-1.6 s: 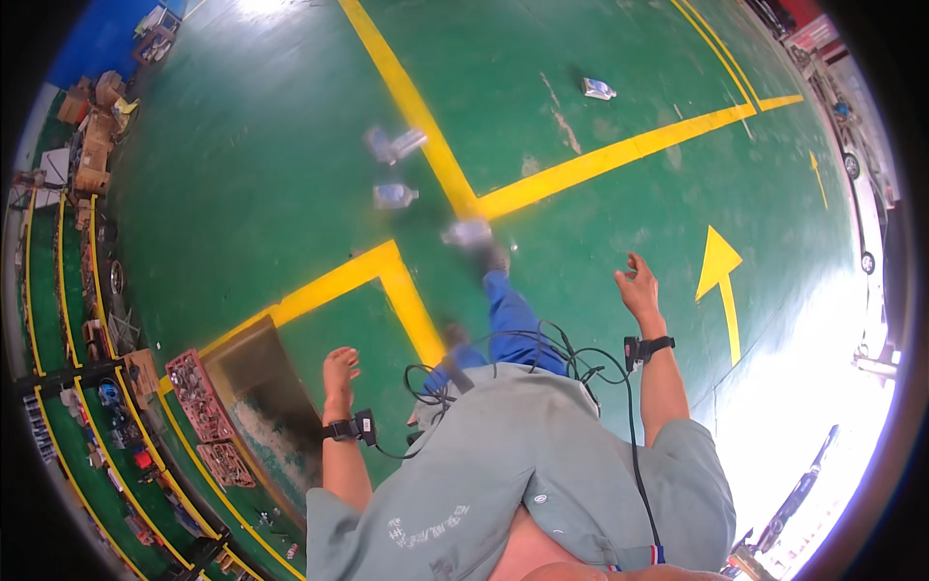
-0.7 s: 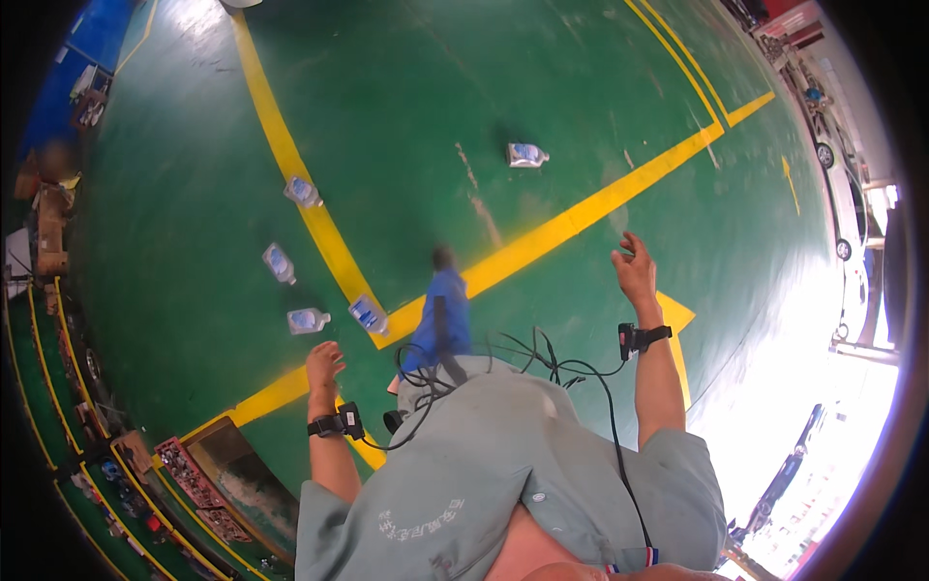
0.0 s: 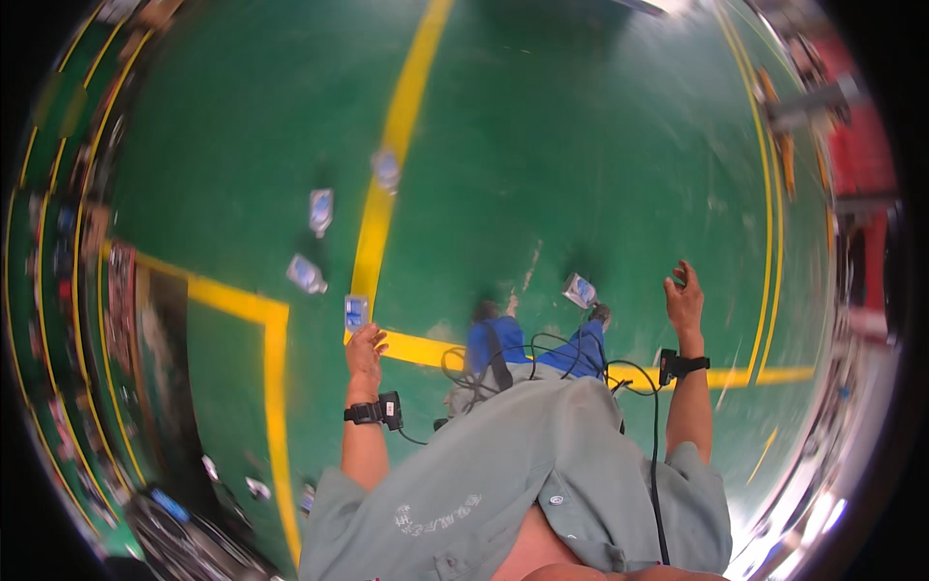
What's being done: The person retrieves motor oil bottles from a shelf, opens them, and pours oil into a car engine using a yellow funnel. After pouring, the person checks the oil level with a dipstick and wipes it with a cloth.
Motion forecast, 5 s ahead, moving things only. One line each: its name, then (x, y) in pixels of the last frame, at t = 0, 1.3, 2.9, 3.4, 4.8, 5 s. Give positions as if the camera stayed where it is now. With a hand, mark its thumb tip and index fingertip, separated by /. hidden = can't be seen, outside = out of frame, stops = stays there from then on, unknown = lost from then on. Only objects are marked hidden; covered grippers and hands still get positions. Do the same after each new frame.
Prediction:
left hand: (371, 326)/(374, 325) (363, 464)/(366, 463) (175, 428)/(178, 429) (129, 360)/(130, 361) (96, 290)/(98, 287) (95, 301)/(98, 300)
right hand: (669, 280)/(682, 260) (305, 163)/(293, 150) (130, 200)/(137, 188) (102, 155)/(107, 146) (44, 231)/(44, 230) (43, 248)/(43, 248)

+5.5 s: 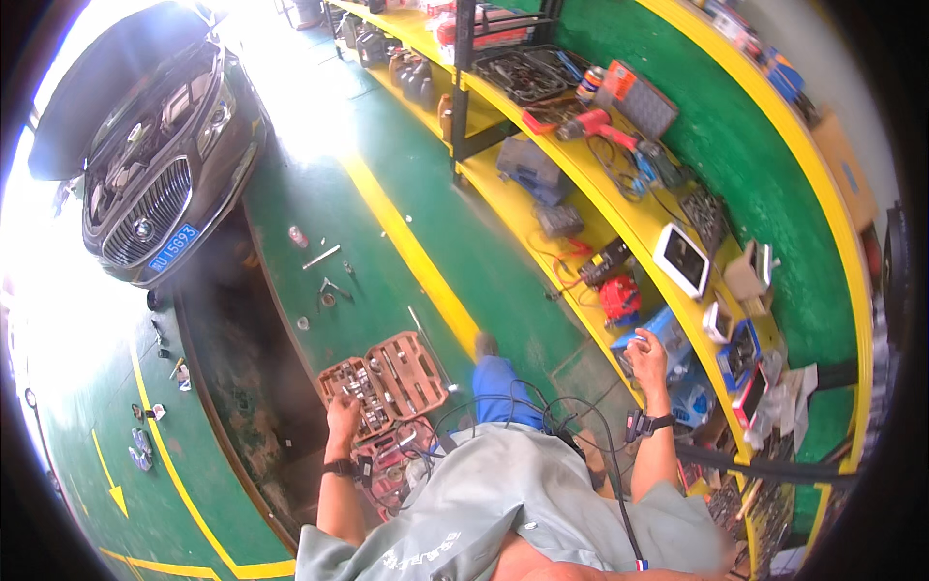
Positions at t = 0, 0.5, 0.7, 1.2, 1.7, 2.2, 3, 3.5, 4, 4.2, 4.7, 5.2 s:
left hand: (355, 404)/(353, 403) (348, 421)/(351, 426) (337, 374)/(344, 378) (253, 218)/(256, 223) (259, 188)/(262, 196) (244, 177)/(243, 186) (251, 175)/(250, 184) (252, 178)/(252, 186) (259, 178)/(260, 185) stops
right hand: (631, 346)/(636, 333) (496, 161)/(499, 157) (450, 127)/(454, 124) (416, 93)/(423, 95) (423, 86)/(438, 89) (428, 90)/(436, 91) (428, 89)/(433, 89) (422, 94)/(431, 94) (416, 88)/(431, 85) (414, 81)/(427, 80) (415, 81)/(423, 80) (419, 95)/(432, 94)

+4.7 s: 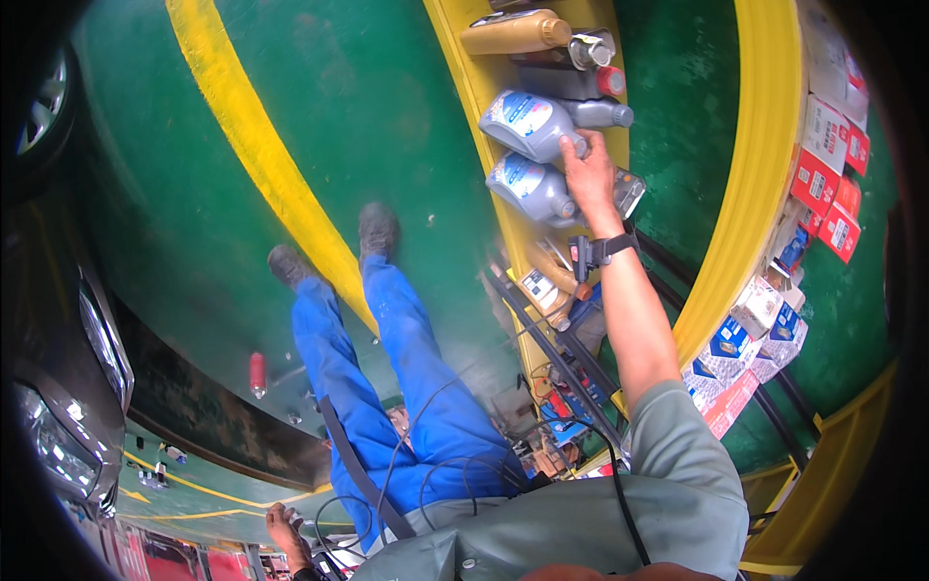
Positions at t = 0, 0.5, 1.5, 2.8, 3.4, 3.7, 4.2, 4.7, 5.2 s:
gray motor oil bottle with blue label: (531, 189) (533, 189) outside outside hidden hidden hidden hidden hidden
gray bottle cap: (565, 209) (578, 192) hidden hidden hidden hidden hidden hidden hidden
left hand: (275, 506)/(278, 503) (269, 502)/(272, 497) outside unknown
right hand: (563, 138)/(579, 134) (546, 191)/(570, 189) unknown

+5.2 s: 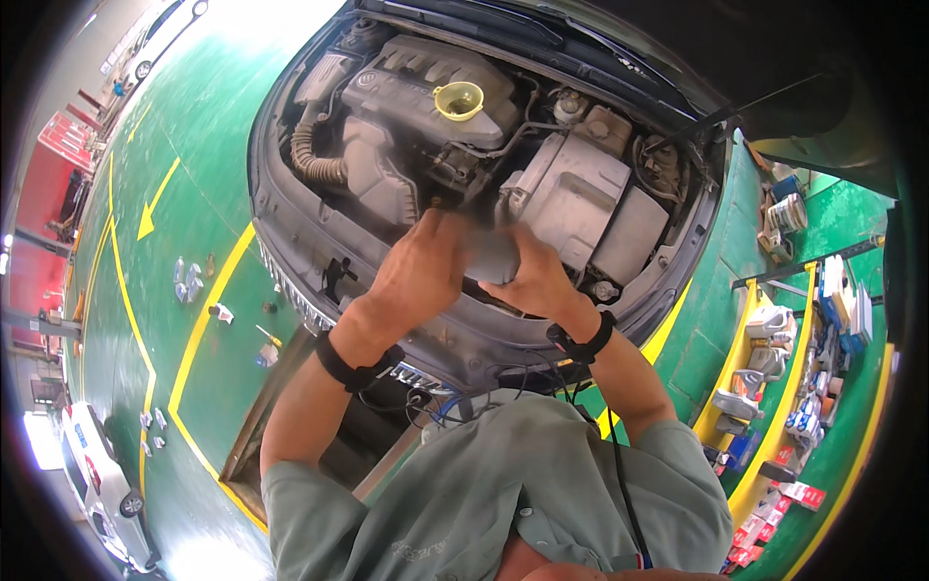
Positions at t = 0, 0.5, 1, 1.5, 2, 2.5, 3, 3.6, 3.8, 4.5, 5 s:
gray motor oil bottle with blue label: (489, 254) (525, 229) (584, 140) (546, 140) (560, 102) (533, 89) (508, 92) stops
gray bottle cap: hidden (379, 277) (387, 316) stops
left hand: (460, 249)/(461, 230) (401, 277)/(388, 271) (402, 318)/(382, 309) (495, 160)/(528, 154) (460, 121)/(459, 143) (441, 99)/(437, 100) (440, 100)/(441, 105) (438, 96)/(442, 101) (437, 95)/(442, 100) (433, 93)/(437, 96) (432, 92)/(435, 95)
right hand: (485, 279)/(500, 234) (523, 243)/(550, 201) (578, 155)/(616, 119) (571, 160)/(580, 114) (544, 126)/(561, 83) (531, 115)/(546, 58) (515, 114)/(514, 61) (521, 108)/(514, 61) (523, 110)/(516, 61) (522, 112)/(519, 61) (522, 105)/(509, 59)

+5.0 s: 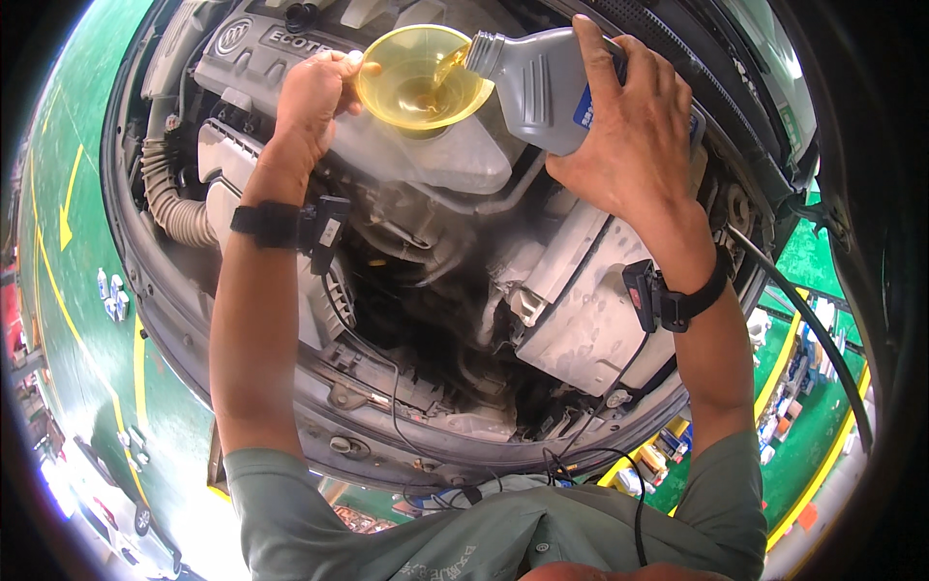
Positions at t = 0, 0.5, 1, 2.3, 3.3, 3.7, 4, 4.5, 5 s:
gray motor oil bottle with blue label: (555, 89) (560, 85) (568, 85) (574, 84) (569, 84) stops
right hand: (574, 126)/(580, 18) (574, 140)/(604, 14) (589, 137)/(608, 15) (601, 138)/(609, 16) (599, 129)/(595, 10) (599, 122)/(593, 11) (596, 126)/(588, 11) (597, 124)/(573, 10) (596, 112)/(559, 12)

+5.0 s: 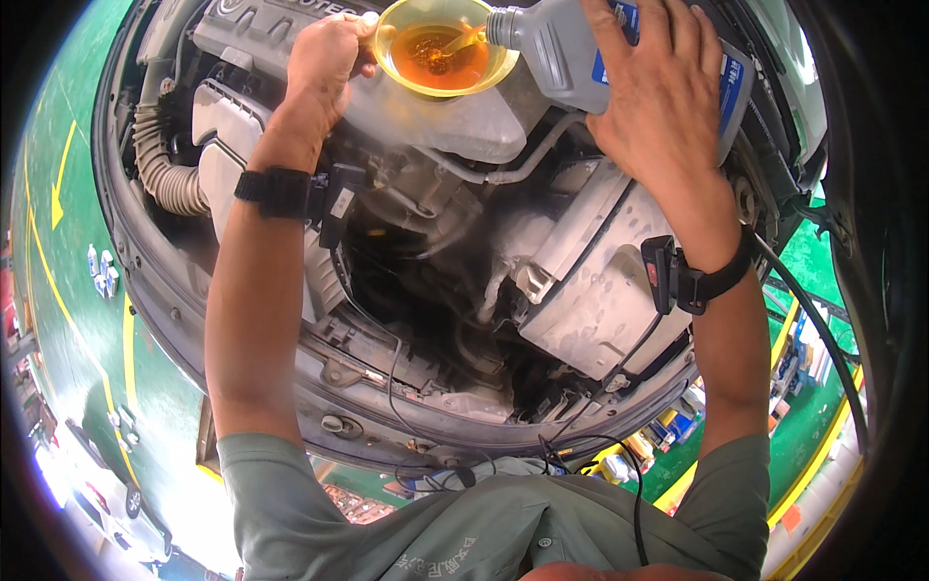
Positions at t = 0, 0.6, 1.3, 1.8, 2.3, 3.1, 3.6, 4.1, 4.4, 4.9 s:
gray motor oil bottle with blue label: (595, 54) (595, 53) (588, 49) (584, 39) (586, 29) (568, 6) outside (576, 14) (551, 48) (560, 69)
left hand: (366, 17)/(380, 23) (367, 19)/(382, 25) (372, 26)/(386, 34) (353, 31)/(359, 40) (400, 347)/(393, 340) (403, 356)/(398, 357) (403, 355)/(396, 358) (403, 355)/(397, 359) (402, 353)/(396, 358) (402, 344)/(396, 348)
right hand: (623, 87)/outside (619, 63)/outside (600, 37)/outside (586, 33)/outside (566, 26)/outside (551, 12)/outside outside (574, 32)/outside (541, 97)/outside (515, 90)/outside

